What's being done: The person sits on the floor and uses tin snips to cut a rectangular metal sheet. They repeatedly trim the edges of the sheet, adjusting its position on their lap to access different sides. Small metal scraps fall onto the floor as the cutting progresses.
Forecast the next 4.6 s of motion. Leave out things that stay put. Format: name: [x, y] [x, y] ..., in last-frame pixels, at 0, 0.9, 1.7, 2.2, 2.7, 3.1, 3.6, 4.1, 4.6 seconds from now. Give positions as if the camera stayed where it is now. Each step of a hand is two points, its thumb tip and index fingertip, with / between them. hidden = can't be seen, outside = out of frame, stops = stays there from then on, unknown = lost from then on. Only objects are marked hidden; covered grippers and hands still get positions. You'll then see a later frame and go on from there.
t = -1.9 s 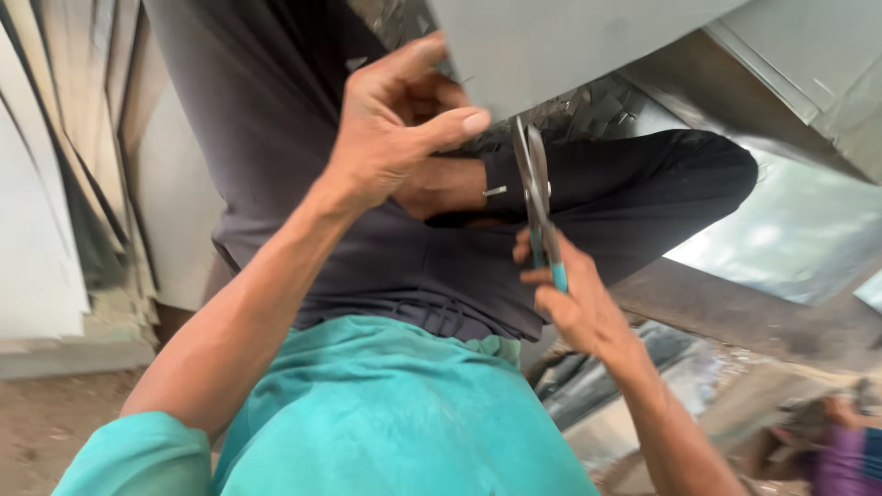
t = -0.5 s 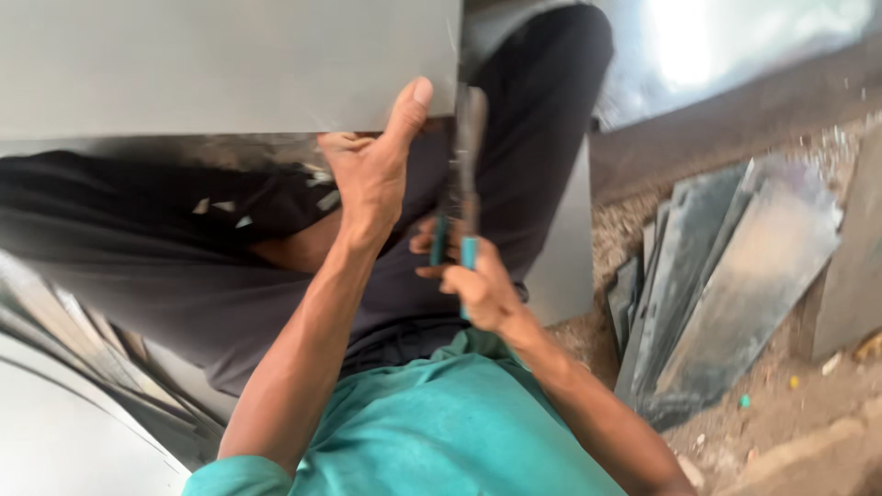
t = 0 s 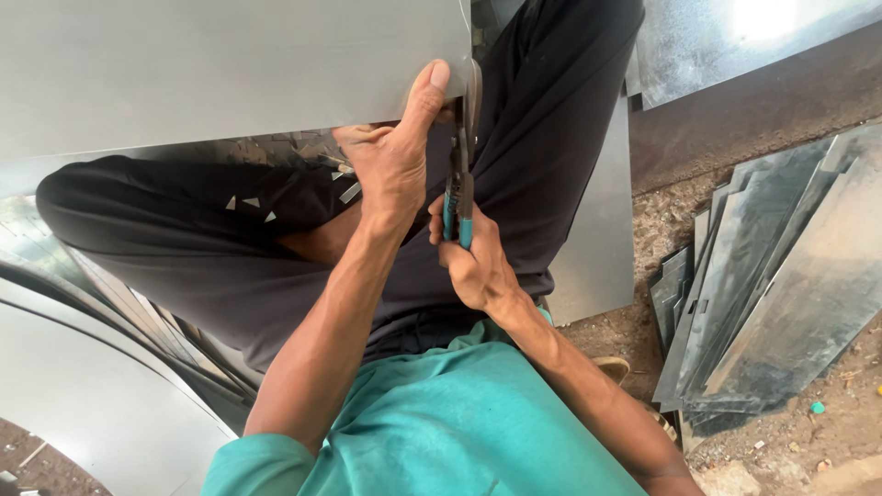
tin snips with teal handles: [462, 168] [459, 172] [453, 141] [466, 162] [394, 224] [356, 204] [370, 214] [500, 196] [460, 210]
plain gray metal sheet: [234, 69] outside outside [69, 436] stops
plain gray metal sheet: outside outside outside outside outside outside outside [273, 90] [271, 125]
left hand: [439, 77]/[435, 74] [359, 136]/[359, 117] [35, 479]/[13, 471] outside [169, 160]/[159, 133] [211, 196]/[181, 154] [145, 136]/[209, 179] [381, 159]/[399, 163] [392, 167]/[401, 148]
right hand: [450, 249]/[435, 220] [487, 235]/[484, 225] [485, 203]/[481, 198] [491, 229]/[489, 219] [443, 300]/[411, 268] [390, 276]/[380, 257] [414, 267]/[414, 259] [499, 282]/[473, 247] [471, 306]/[440, 246]

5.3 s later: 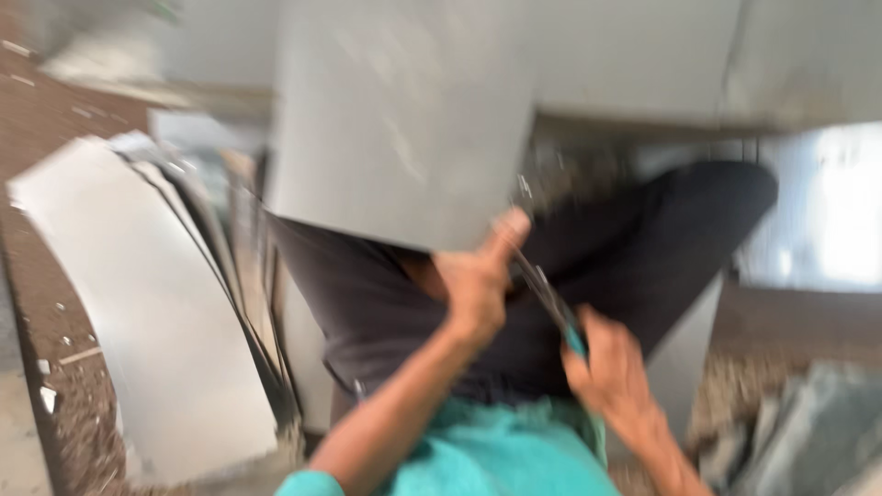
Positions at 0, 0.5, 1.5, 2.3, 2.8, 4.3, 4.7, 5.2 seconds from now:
tin snips with teal handles: [551, 300] [611, 290] [590, 294] [488, 273] [553, 275] [575, 335] [591, 308] [503, 266]
plain gray metal sheet: [400, 110] [414, 114] [471, 193] [479, 142] [501, 157] [644, 88] [569, 21] [550, 59]
left hand: [496, 214]/[473, 209] [457, 223]/[466, 212] [579, 238]/[581, 228] [411, 257]/[376, 207] [458, 257]/[461, 228] [531, 143]/[530, 186] [506, 269]/[518, 246] [384, 226]/[387, 211]
right hand: [573, 347]/[575, 331] [567, 351]/[564, 343] [563, 366]/[548, 349] [522, 339]/[498, 306] [592, 329]/[583, 316] [579, 376]/[575, 374] [590, 369]/[581, 366] [550, 325]/[526, 296]

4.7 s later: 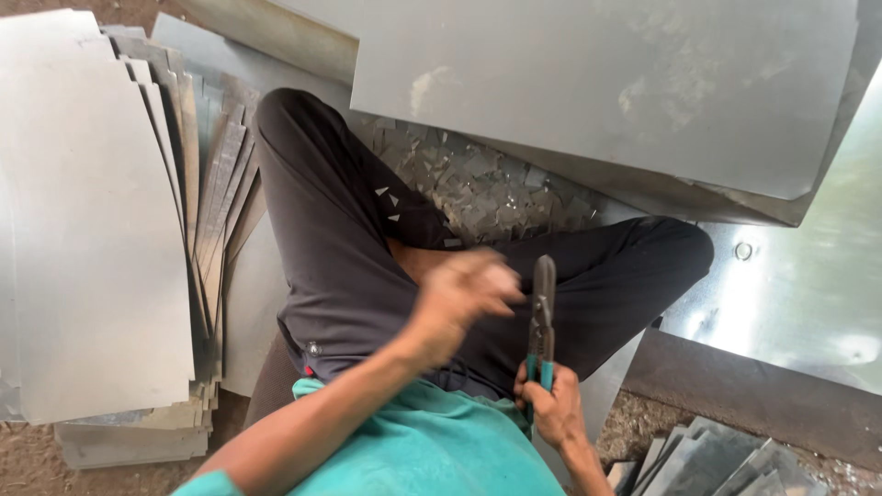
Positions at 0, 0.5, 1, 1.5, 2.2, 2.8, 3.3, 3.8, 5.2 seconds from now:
tin snips with teal handles: [542, 331] [466, 267] [463, 236] [527, 308] [510, 300] [507, 274] [586, 340] [570, 330] [482, 288]
plain gray metal sheet: [606, 76] [585, 100] [545, 110] [616, 89] [562, 170] [544, 185] [482, 170] [506, 211] [476, 195]
left hand: [493, 269]/[502, 254] [392, 198]/[398, 186] [402, 216]/[382, 209] [434, 68]/[422, 108] [451, 220]/[458, 214] [446, 209]/[447, 214] [533, 230]/[533, 263] [570, 259]/[570, 256] [436, 267]/[439, 213]
right hand: [528, 385]/[520, 381] [513, 332]/[495, 302] [532, 282]/[523, 279] [553, 372]/[552, 369] [527, 369]/[513, 344] [541, 334]/[532, 330] [550, 404]/[541, 368] [543, 391]/[533, 378] [534, 352]/[530, 348]

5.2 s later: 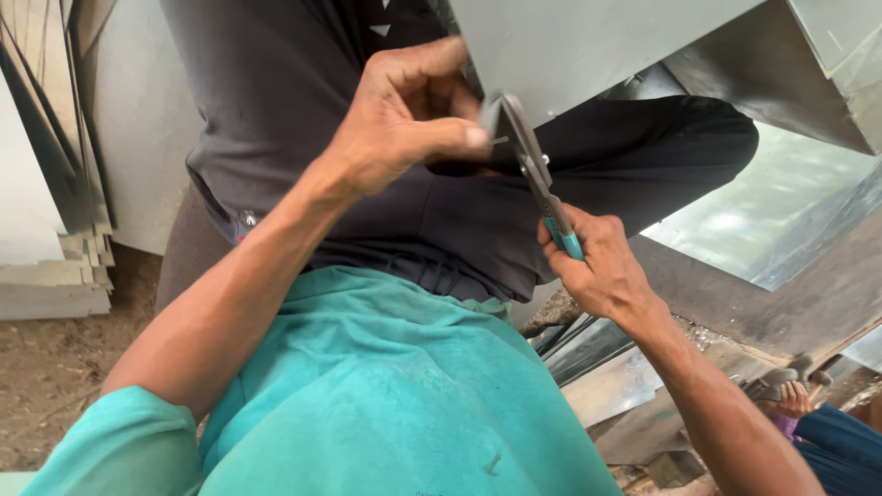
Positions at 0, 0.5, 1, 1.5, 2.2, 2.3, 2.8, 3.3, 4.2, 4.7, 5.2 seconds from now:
tin snips with teal handles: [537, 179] [586, 225] [597, 217] [558, 233] [547, 197] [549, 196] [545, 213] [514, 207] stops
plain gray metal sheet: [593, 39] [525, 17] outside outside outside outside stops
left hand: [488, 140]/[505, 53] [562, 99]/[543, 104] [661, 173]/[655, 167] [586, 57]/[566, 53] outside [54, 40]/[21, 1] unknown
right hand: [557, 253]/[550, 245] [532, 288]/[523, 269] [544, 271]/[538, 244] [534, 285]/[529, 278] [532, 246]/[515, 238] [534, 245]/[516, 237] [534, 255]/[518, 259] [819, 68]/[781, 59] unknown

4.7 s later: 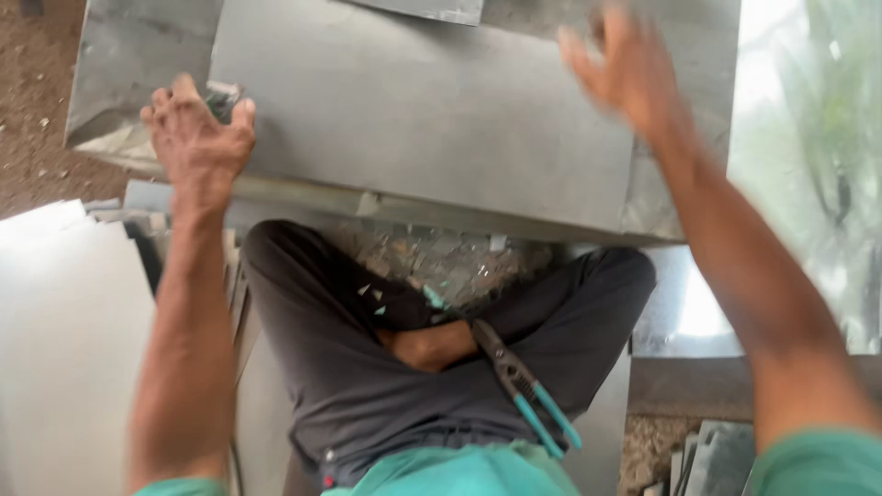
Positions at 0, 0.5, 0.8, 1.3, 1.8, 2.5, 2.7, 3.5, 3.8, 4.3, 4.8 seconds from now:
tin snips with teal handles: [518, 383] [518, 383] [518, 383] [505, 372] [524, 377] [516, 371] [509, 361] [567, 414] [557, 397] [550, 387] [576, 425]
metal sheet with a sticker: [427, 110] [436, 122] [525, 150] [564, 172] [574, 199] [564, 255] [557, 263] [505, 293] [509, 298] [508, 292] [480, 295]
left hand: [262, 81]/[196, 58] [266, 110]/[239, 112] [363, 165]/[327, 152] [432, 216]/[463, 191] [437, 270]/[417, 259] [464, 307]/[464, 294] [465, 308]/[464, 298] [549, 325]/[554, 333] [556, 332]/[560, 328] [553, 318]/[548, 316] [554, 342]/[548, 327]

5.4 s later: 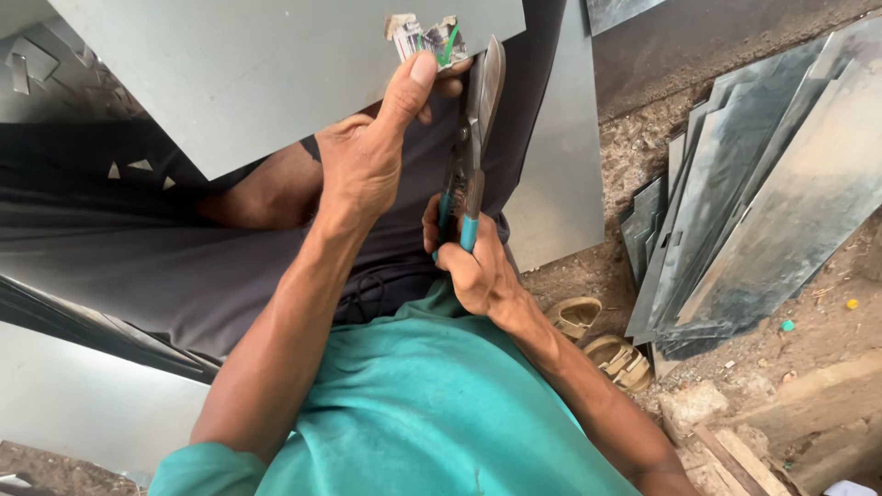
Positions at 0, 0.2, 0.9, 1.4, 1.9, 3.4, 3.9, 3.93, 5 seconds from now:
tin snips with teal handles: [471, 152] [474, 151] [351, 160] [390, 132] [496, 192] hidden [501, 153] [499, 142] [313, 117]
metal sheet with a sticker: [276, 62] [269, 58] [171, 35] [176, 39] [259, 58] outside outside outside outside
left hand: [421, 77]/[435, 64] [425, 72]/[439, 61] [212, 187]/[133, 138] [228, 183]/[188, 130] [290, 169]/[296, 161] [368, 140]/[398, 135] [126, 108]/[162, 80] [62, 107]/[94, 85] [139, 165]/[127, 143]
right hand: [447, 252]/[429, 229] [452, 248]/[431, 230] [421, 228]/[385, 193] [463, 187]/[454, 174] [537, 260]/[517, 237] [493, 233]/[494, 211] [499, 218]/[491, 210] [496, 216]/[489, 209] [389, 169]/[365, 142]

